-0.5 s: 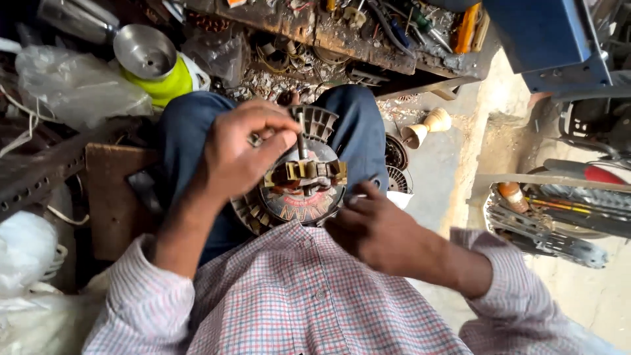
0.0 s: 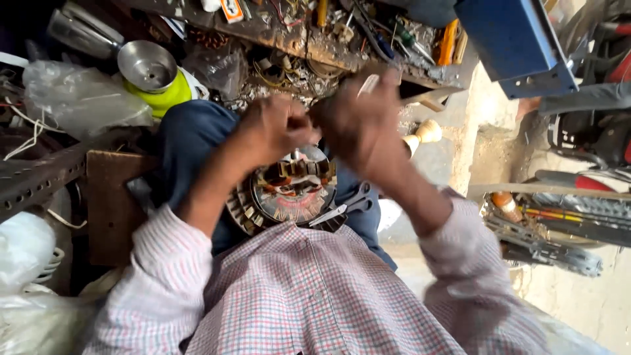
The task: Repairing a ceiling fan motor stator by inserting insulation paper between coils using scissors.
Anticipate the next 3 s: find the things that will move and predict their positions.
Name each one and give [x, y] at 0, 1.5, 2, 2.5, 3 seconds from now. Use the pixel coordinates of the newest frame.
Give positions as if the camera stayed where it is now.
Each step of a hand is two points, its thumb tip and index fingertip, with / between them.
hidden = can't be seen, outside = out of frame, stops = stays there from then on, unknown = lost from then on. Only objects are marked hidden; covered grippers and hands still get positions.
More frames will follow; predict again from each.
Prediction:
left hand: [308, 133]/[298, 129] [308, 188]/[308, 175] [303, 176]/[305, 168] [298, 182]/[279, 131] [300, 186]/[287, 142]
right hand: [318, 140]/[318, 136] [338, 163]/[341, 158] [344, 213]/[336, 208] [335, 156]/[341, 131] [304, 186]/[308, 170]

